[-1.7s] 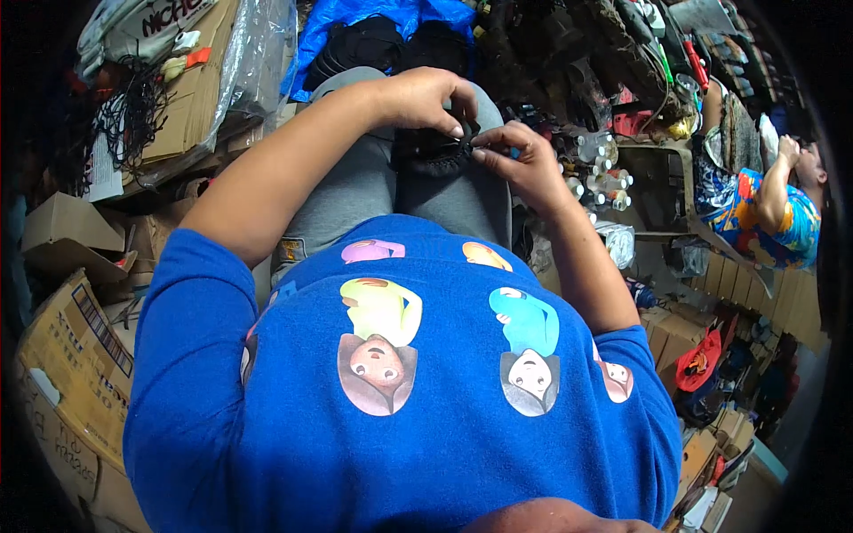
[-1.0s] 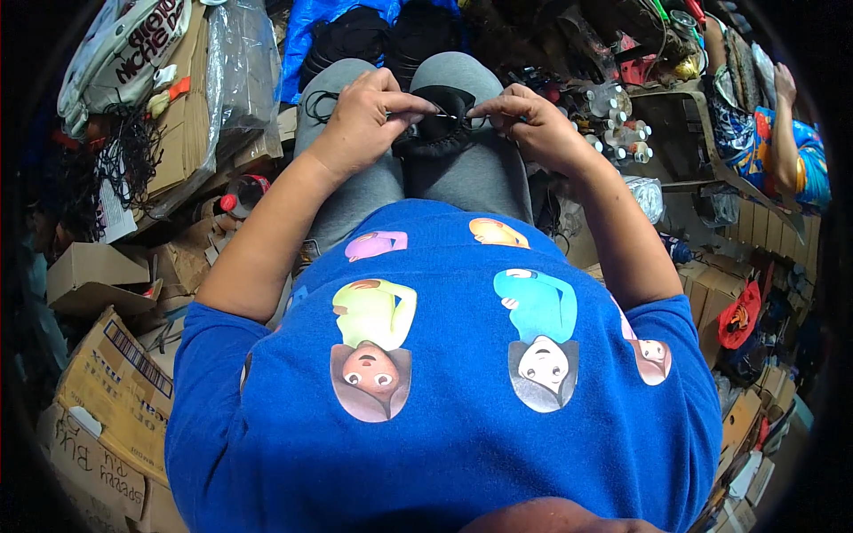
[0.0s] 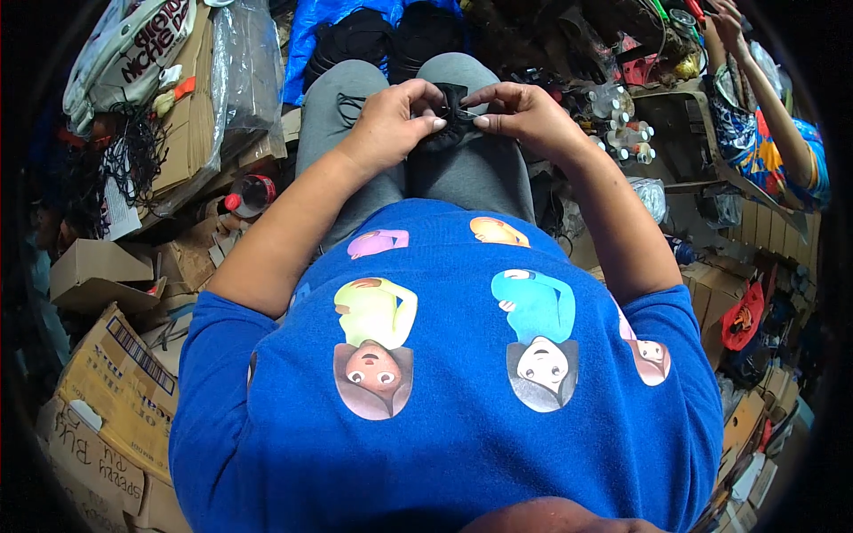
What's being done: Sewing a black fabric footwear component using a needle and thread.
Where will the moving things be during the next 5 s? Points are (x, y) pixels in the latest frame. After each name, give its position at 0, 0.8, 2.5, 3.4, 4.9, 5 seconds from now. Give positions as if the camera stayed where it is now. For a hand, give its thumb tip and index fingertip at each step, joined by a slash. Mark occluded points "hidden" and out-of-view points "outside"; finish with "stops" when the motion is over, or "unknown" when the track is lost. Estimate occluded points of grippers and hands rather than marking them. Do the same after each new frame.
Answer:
black thread: (349, 108) (495, 128) (414, 99) (516, 141) (483, 122) (453, 116)
right hand: (478, 123)/(467, 107) (522, 142)/(526, 138) (659, 191)/(657, 180) (483, 127)/(474, 114) (482, 127)/(481, 116) (476, 133)/(481, 118)

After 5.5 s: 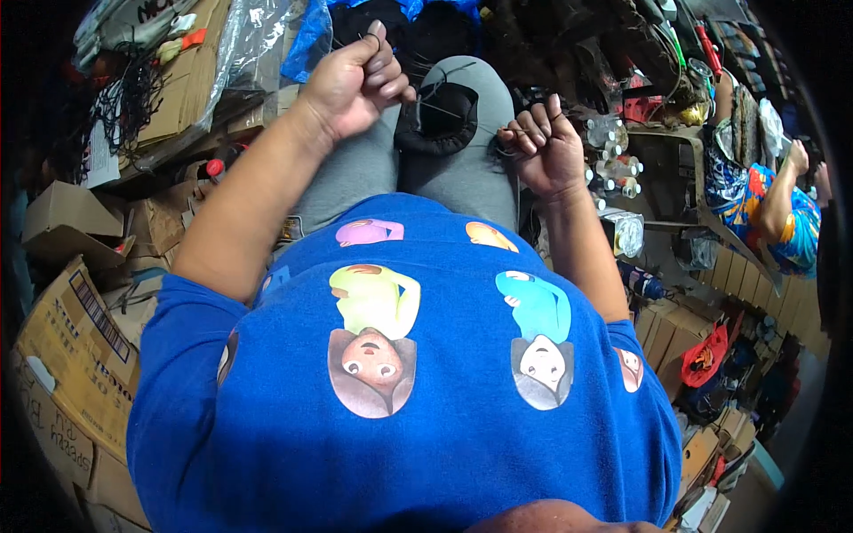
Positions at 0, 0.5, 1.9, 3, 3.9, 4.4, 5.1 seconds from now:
black fabric shoe upper: (439, 120) (446, 117) (444, 123) (442, 123) (447, 124) (448, 124) (455, 128)
black thread: (450, 113) (322, 96) (506, 159) (507, 170) (504, 165) (504, 164) (331, 86)
metal sewing needle: hidden hidden (486, 121) (456, 115) (478, 125) (482, 126) hidden
left hand: (380, 27)/(379, 61) (410, 162)/(431, 128) (464, 108)/(474, 104) (454, 91)/(476, 80) (416, 115)/(441, 108) (426, 116)/(448, 112) (458, 125)/(457, 115)
right hand: (557, 96)/(550, 134) (466, 106)/(464, 88) (514, 143)/(502, 126) (484, 135)/(480, 119) (517, 141)/(485, 122) (500, 138)/(481, 122) (479, 128)/(481, 124)

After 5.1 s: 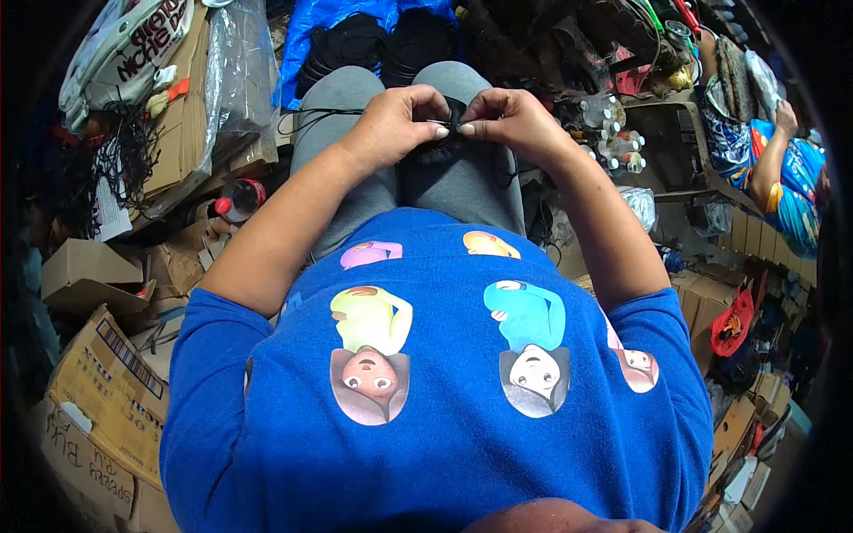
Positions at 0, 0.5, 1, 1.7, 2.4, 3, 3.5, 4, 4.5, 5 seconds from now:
black fabric shoe upper: (443, 136) (440, 131) (438, 135) (429, 134) (433, 127) (417, 126) (417, 126) (417, 126) (419, 135) (423, 135)
black thread: (315, 117) (487, 154) (484, 136) (454, 130) (306, 119) (357, 119) (404, 130) (394, 117) (482, 139) (479, 142)
metal sewing needle: hidden hidden hidden hidden hidden (460, 88) (458, 96) (456, 103) (455, 110) (456, 122)
left hand: (445, 133)/(443, 123) (426, 123)/(430, 116) (429, 127)/(436, 120) (394, 139)/(408, 131) (406, 126)/(420, 119) (292, 85)/(306, 80) (331, 158)/(331, 148) (105, 170)/(95, 152) (434, 119)/(437, 103) (439, 123)/(450, 114)
right hand: (466, 132)/(467, 127) (495, 147)/(499, 141) (537, 138)/(540, 141) (482, 128)/(479, 129) (476, 112)/(471, 109) (484, 57)/(473, 65) (636, 58)/(614, 77) (625, 189)/(621, 182) (478, 110)/(466, 100) (478, 134)/(468, 122)

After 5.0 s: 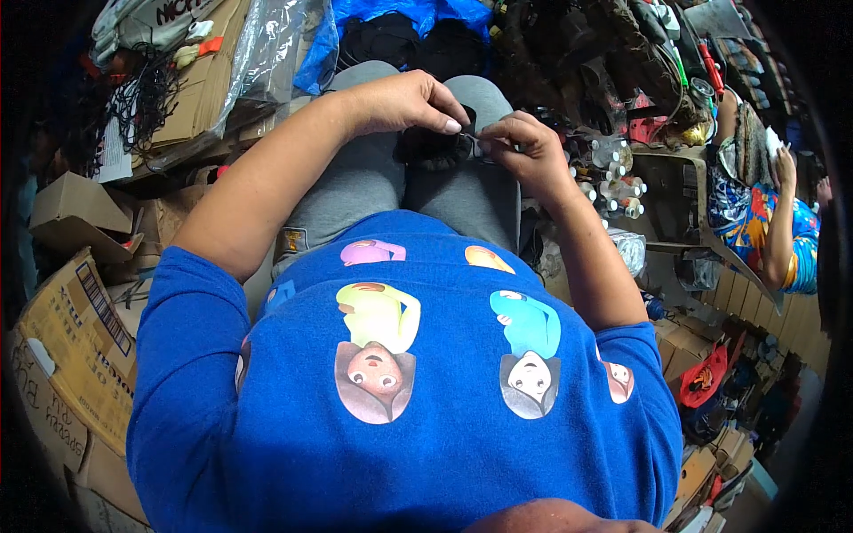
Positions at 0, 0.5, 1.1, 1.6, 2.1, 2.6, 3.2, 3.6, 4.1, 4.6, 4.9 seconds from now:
black thread: (490, 160) (487, 169) (495, 135) (441, 119) (403, 139) (403, 139) (403, 139) (500, 180) (486, 160) stops
metal sewing needle: (472, 136) (498, 124) (526, 111) hidden hidden hidden hidden hidden (485, 151) stops
left hand: (457, 134)/(467, 128) (452, 137)/(469, 130) (368, 49)/(388, 52) (372, 34)/(361, 71) (290, 86)/(297, 66) (416, 179)/(424, 154) (449, 119)/(455, 105) (474, 141)/(472, 124) (463, 137)/(477, 134) stops
right hand: (490, 152)/(483, 139) (484, 145)/(476, 137) (547, 98)/(525, 100) (570, 105)/(565, 136) (571, 135)/(569, 108) (471, 151)/(483, 152) (475, 145)/(490, 157) (528, 174)/(538, 197) (513, 174)/(499, 154) (511, 174)/(498, 156) (512, 169)/(492, 151)

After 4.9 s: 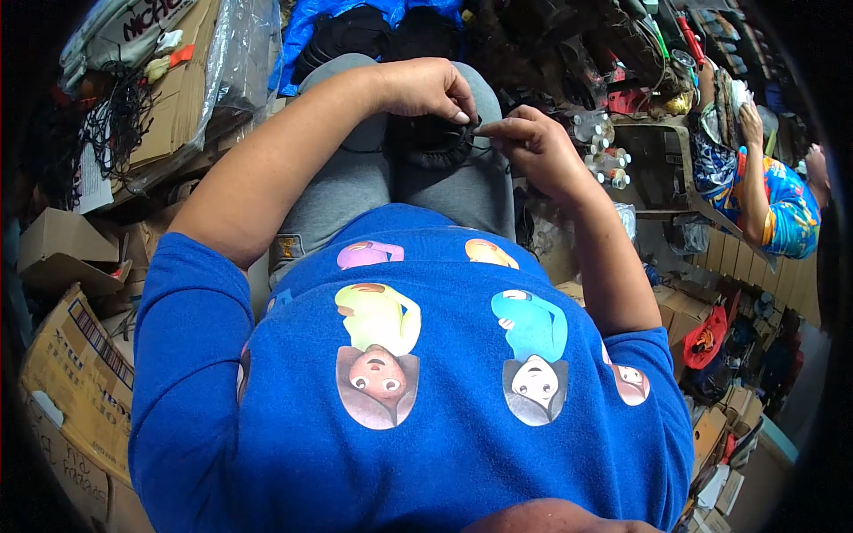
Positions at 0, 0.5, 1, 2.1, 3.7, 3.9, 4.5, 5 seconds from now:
black thread: (484, 148) (363, 153) (321, 97) (347, 86) (459, 110) (454, 132) (445, 128) (431, 126)
metal sewing needle: (475, 132) (453, 131) (455, 131) (469, 135) hidden hidden hidden hidden
metal sewing needle: hidden hidden (424, 127) (441, 133) hidden hidden hidden hidden
left hand: (459, 124)/(470, 123) (446, 119)/(463, 114) (402, 133)/(416, 126) (424, 135)/(437, 125) (426, 131)/(436, 124) (372, 125)/(394, 121) (375, 150)/(364, 138) (167, 82)/(166, 54)
right hand: (504, 152)/(483, 136) (478, 146)/(473, 133) (492, 166)/(474, 140) (479, 152)/(468, 133) (492, 133)/(483, 127) (498, 142)/(491, 136) (504, 152)/(491, 148) (583, 212)/(576, 198)

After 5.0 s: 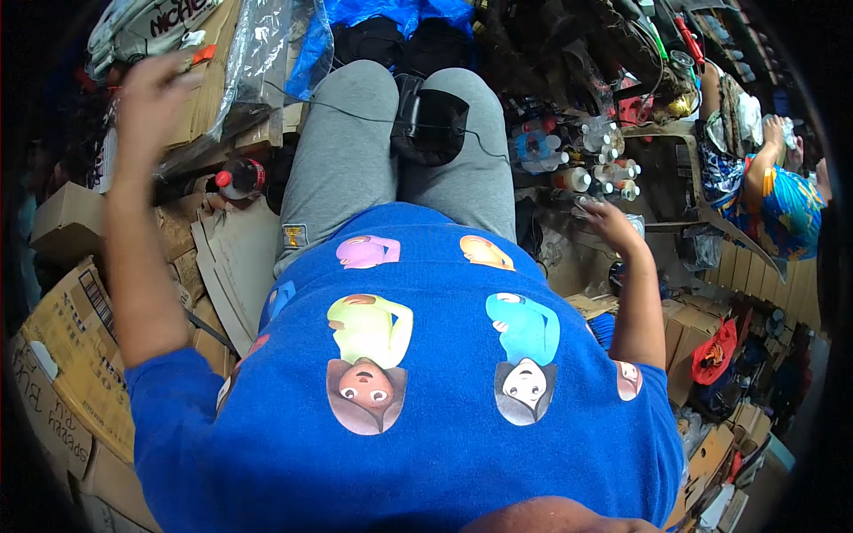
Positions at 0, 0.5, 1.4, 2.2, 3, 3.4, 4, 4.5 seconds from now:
black fabric shoe upper: (431, 128) (429, 139) (429, 143) (433, 128) (437, 144) (432, 135) stops
black thread: (433, 127) (495, 143) (482, 163) (457, 130) (321, 98) (486, 143) stops
metal sewing needle: hidden (469, 126) hidden hidden hidden (504, 129) (478, 133) (456, 134)
left hand: (187, 76)/(187, 50) (450, 127)/(452, 118) (443, 127)/(466, 123) (332, 11)/(323, 46) (466, 124)/(462, 110) (462, 122)/(461, 117) (459, 123)/(468, 119) (456, 124)/(468, 119)
right hand: (587, 218)/(581, 204) (487, 131)/(480, 119) (483, 143)/(469, 141) (564, 196)/(576, 206) (481, 144)/(506, 146) (521, 145)/(521, 141) (502, 147)/(492, 136) (494, 140)/(481, 126)

